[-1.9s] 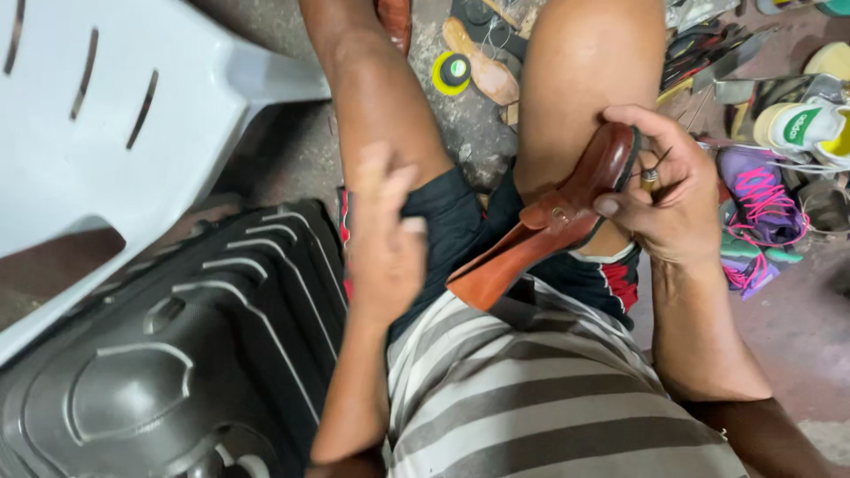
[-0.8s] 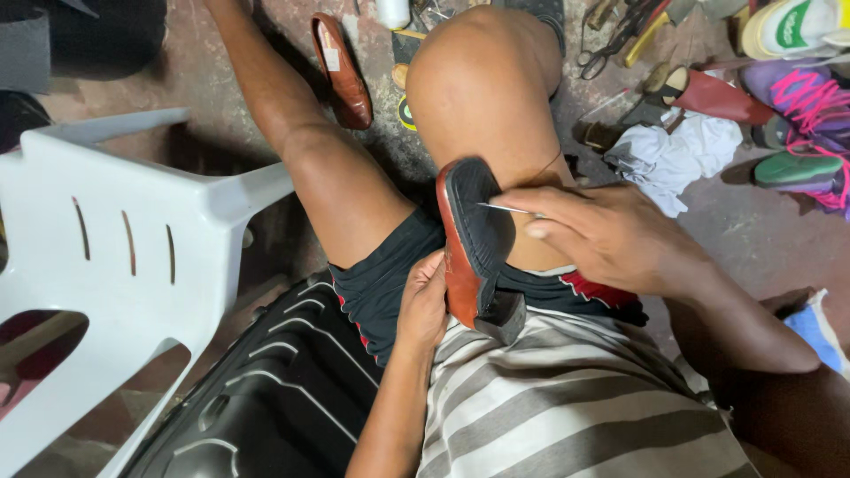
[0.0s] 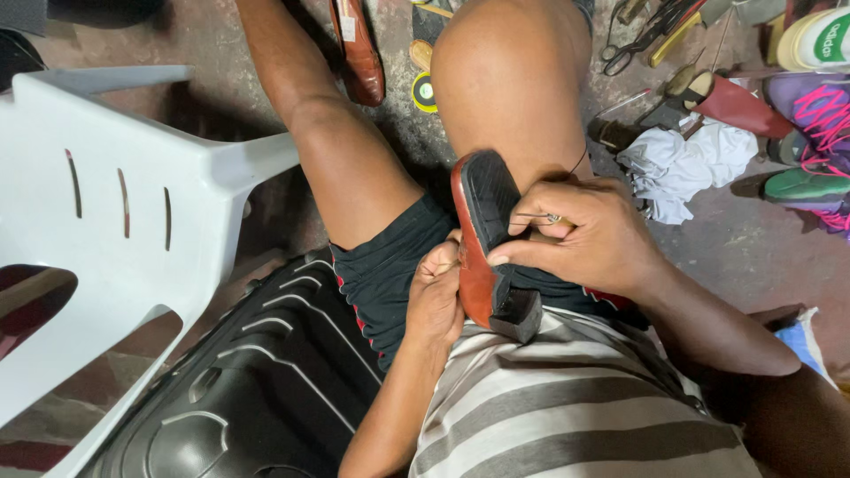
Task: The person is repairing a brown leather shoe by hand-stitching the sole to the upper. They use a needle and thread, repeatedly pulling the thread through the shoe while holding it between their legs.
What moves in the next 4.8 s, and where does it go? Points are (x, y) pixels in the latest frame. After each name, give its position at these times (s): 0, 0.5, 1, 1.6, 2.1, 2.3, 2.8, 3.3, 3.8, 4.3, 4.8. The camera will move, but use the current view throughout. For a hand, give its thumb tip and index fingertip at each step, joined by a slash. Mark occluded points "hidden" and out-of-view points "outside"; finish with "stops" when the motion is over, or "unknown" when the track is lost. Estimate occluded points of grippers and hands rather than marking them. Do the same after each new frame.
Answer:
brown leather loafer: (487, 246) (495, 244) (500, 253) (510, 262) (507, 253) (463, 270) (433, 290) (427, 270) (458, 267) (448, 244) (464, 269)
wooden-handled stitching awl: (554, 219) (598, 188) (553, 194) (553, 177) (547, 164) (488, 175) (814, 129) (803, 136) (686, 60) (756, 49) (779, 8)
black stitching thread: (574, 166) (539, 209) (559, 141) (564, 116) (583, 116) (558, 152) (604, 157) (644, 138) (670, 220) (693, 208) (689, 200)
left hand: (477, 260)/(452, 275) (472, 262)/(490, 248) (474, 265)/(486, 266) (525, 323)/(517, 277) (540, 306)/(509, 200) (466, 320)/(484, 214) (408, 335)/(456, 258) (394, 307)/(450, 232) (430, 301)/(460, 193) (405, 287)/(467, 190) (412, 315)/(496, 242)
right hand: (500, 252)/(523, 226) (563, 200)/(564, 216) (510, 199)/(527, 219) (514, 162)/(521, 170) (510, 150)/(517, 159) (449, 179)/(465, 183) (771, 119)/(770, 151) (841, 113)/(798, 116) (683, 73)/(671, 39) (723, 48)/outside (748, 23)/outside

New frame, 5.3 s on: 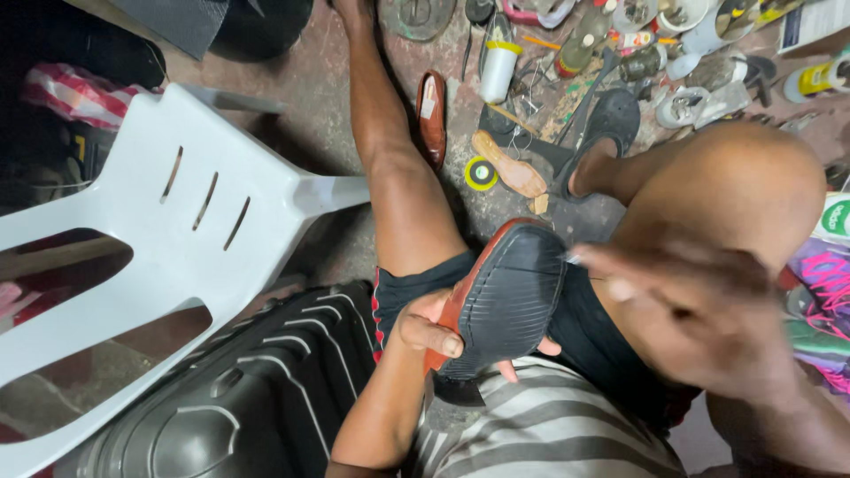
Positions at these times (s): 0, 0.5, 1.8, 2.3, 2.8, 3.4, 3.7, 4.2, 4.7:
brown leather loafer: (497, 303) (491, 305) (469, 326) (467, 322) (471, 312) (457, 305) (480, 309) (474, 309) (488, 320)
wooden-handled stitching awl: (618, 276) (538, 277) (532, 314) (514, 297) (501, 279) (526, 271) (557, 282) (592, 282) (601, 299)
black stitching thread: (703, 283) (732, 283) (635, 226) (659, 240) (651, 235) (636, 233) (655, 248) (655, 248) (611, 246)
left hand: (454, 342)/(527, 286) (453, 353)/(525, 284) (473, 382)/(478, 319) (462, 369)/(468, 298) (472, 353)/(471, 305) (466, 358)/(464, 309) (376, 339)/(377, 338) (442, 330)/(446, 288) (373, 355)/(382, 361)
right hand: (621, 275)/(598, 241) (560, 290)/(527, 262) (542, 317)/(517, 305) (520, 297)/(497, 291) (502, 279)/(492, 279) (508, 280)/(508, 273) (557, 284)/(547, 276) (579, 292)/(561, 286) (573, 308)/(563, 297)

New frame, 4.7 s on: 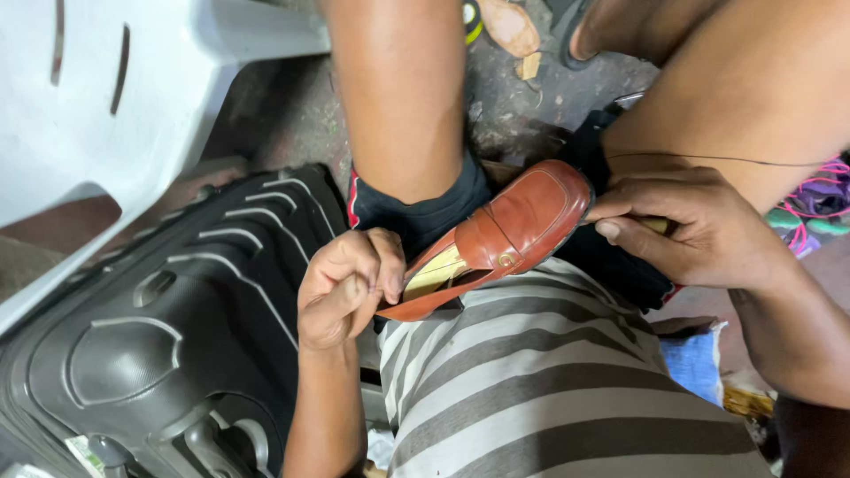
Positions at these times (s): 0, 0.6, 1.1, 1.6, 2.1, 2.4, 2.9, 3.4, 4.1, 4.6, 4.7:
brown leather loafer: (494, 239) (569, 219) (570, 216) (594, 218) (638, 230) (633, 217) (633, 219) (620, 212) (592, 218) (569, 219) (575, 223)
wooden-handled stitching awl: (640, 223) (663, 229) (685, 237) (754, 247) (743, 259) (714, 251) (715, 239) (705, 236) hidden hidden hidden
black stitching thread: (717, 158) (689, 154) (677, 159) (667, 174) (676, 191) (671, 178) (663, 178) (660, 175) (653, 181) (648, 214) (658, 218)
left hand: (358, 282)/(368, 288) (498, 232)/(507, 239) (522, 238)/(526, 255) (550, 250)/(559, 253) (591, 273)/(617, 259) (598, 256)/(614, 256) (600, 267)/(631, 246) (586, 254)/(610, 243) (552, 252)/(561, 257) (499, 244)/(529, 226) (487, 247)/(524, 224)
right hand: (601, 231)/(593, 217) (662, 240)/(644, 218) (668, 242)/(657, 224) (726, 252)/(711, 232) (736, 265)/(721, 256) (730, 273)/(728, 263) (710, 259)/(711, 243) (700, 243)/(713, 234) (668, 247)/(714, 234) (693, 224)/(773, 219) (723, 219)/(806, 212)

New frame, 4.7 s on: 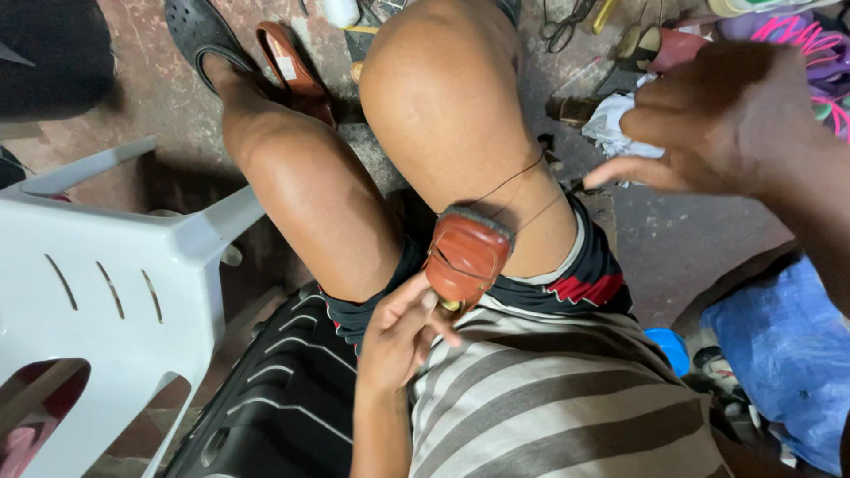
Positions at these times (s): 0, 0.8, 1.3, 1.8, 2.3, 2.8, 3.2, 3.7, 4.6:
brown leather loafer: (466, 259) (445, 222) (445, 222) (445, 222) (445, 222) (445, 222) (445, 222) (443, 260) (441, 251)
wooden-handled stitching awl: hidden hidden hidden (572, 219) hidden hidden hidden (554, 195) (504, 184)
black stitching thread: (538, 212) (511, 175) (434, 234) (465, 219) (493, 206) (517, 195) (516, 215) (529, 201) hidden
left hand: (427, 305)/(445, 270) (494, 280)/(488, 244) (422, 243)/(427, 217) (468, 239)/(474, 195) (532, 278)/(482, 212) (534, 281)/(487, 196) (528, 271)/(474, 176) (417, 299)/(384, 233) (412, 312)/(396, 321)
right hand: (594, 182)/(660, 137) (525, 264)/(518, 204) (724, 73)/(736, 60) (532, 239)/(530, 235) (520, 249)/(518, 243) outside (563, 221)/(544, 184) (538, 244)/(498, 158) (476, 232)/(445, 165)

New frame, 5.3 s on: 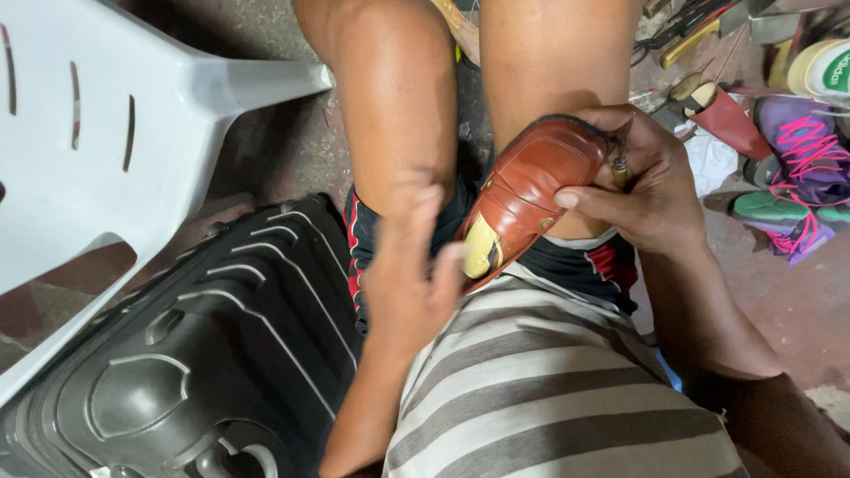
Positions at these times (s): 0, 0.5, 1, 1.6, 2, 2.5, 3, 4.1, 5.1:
brown leather loafer: (529, 197) (514, 188) (494, 188) (490, 204) (501, 217) (540, 201) (532, 182) (489, 206) (561, 187)
wooden-handled stitching awl: (619, 165) (605, 195) (578, 166) (636, 150) (589, 144) (629, 129) (705, 199) (501, 188) (594, 200)
black stitching thread: hidden hidden (558, 157) (607, 144) (525, 170) (436, 199) (617, 161) (668, 117) (643, 134)
left hand: (445, 248)/(419, 198) (470, 227)/(458, 250) (452, 228)/(429, 262) (469, 245)/(453, 259) (480, 259)/(455, 279) (488, 212)/(413, 139) (532, 217)/(508, 79) (458, 231)/(485, 96) (576, 219)/(587, 129)
right hand: (562, 205)/(574, 133) (554, 243)/(590, 112) (515, 211)/(549, 159) (650, 127)/(630, 156) (556, 141)/(568, 175) (637, 147)/(620, 172) (741, 163)/(692, 148) (530, 202)/(514, 173) (643, 229)/(605, 195)

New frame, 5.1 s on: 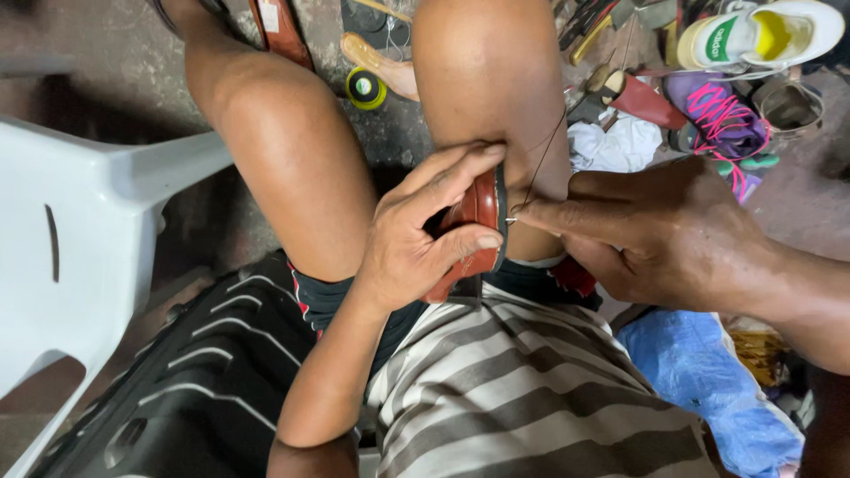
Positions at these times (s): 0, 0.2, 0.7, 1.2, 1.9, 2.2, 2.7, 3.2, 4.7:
brown leather loafer: (475, 223) (486, 223) (508, 221) (507, 225) (517, 214) (500, 216) (495, 221) (505, 222) (513, 237)
wooden-handled stitching awl: (518, 219) (534, 222) (545, 224) (603, 206) (675, 183) (658, 190) (653, 197) (664, 214) (597, 234)
black stitching thread: (545, 153) (551, 151) (563, 164) (497, 213) (427, 265) (410, 254) hidden hidden hidden
left hand: (504, 243)/(493, 156) (510, 248)/(503, 163) (537, 240)/(528, 156) (440, 241)/(409, 153) (393, 288)/(387, 279) (364, 257)/(357, 261) (391, 314)/(388, 304) (454, 261)/(464, 255) (498, 280)/(520, 261)
right hand: (570, 237)/(525, 215) (594, 242)/(553, 215) (594, 243)/(562, 213) (616, 227)/(598, 212) (655, 197)/(629, 179) (630, 206)/(610, 195) (616, 202)/(599, 195) (616, 213)/(595, 203) (621, 244)/(598, 226)

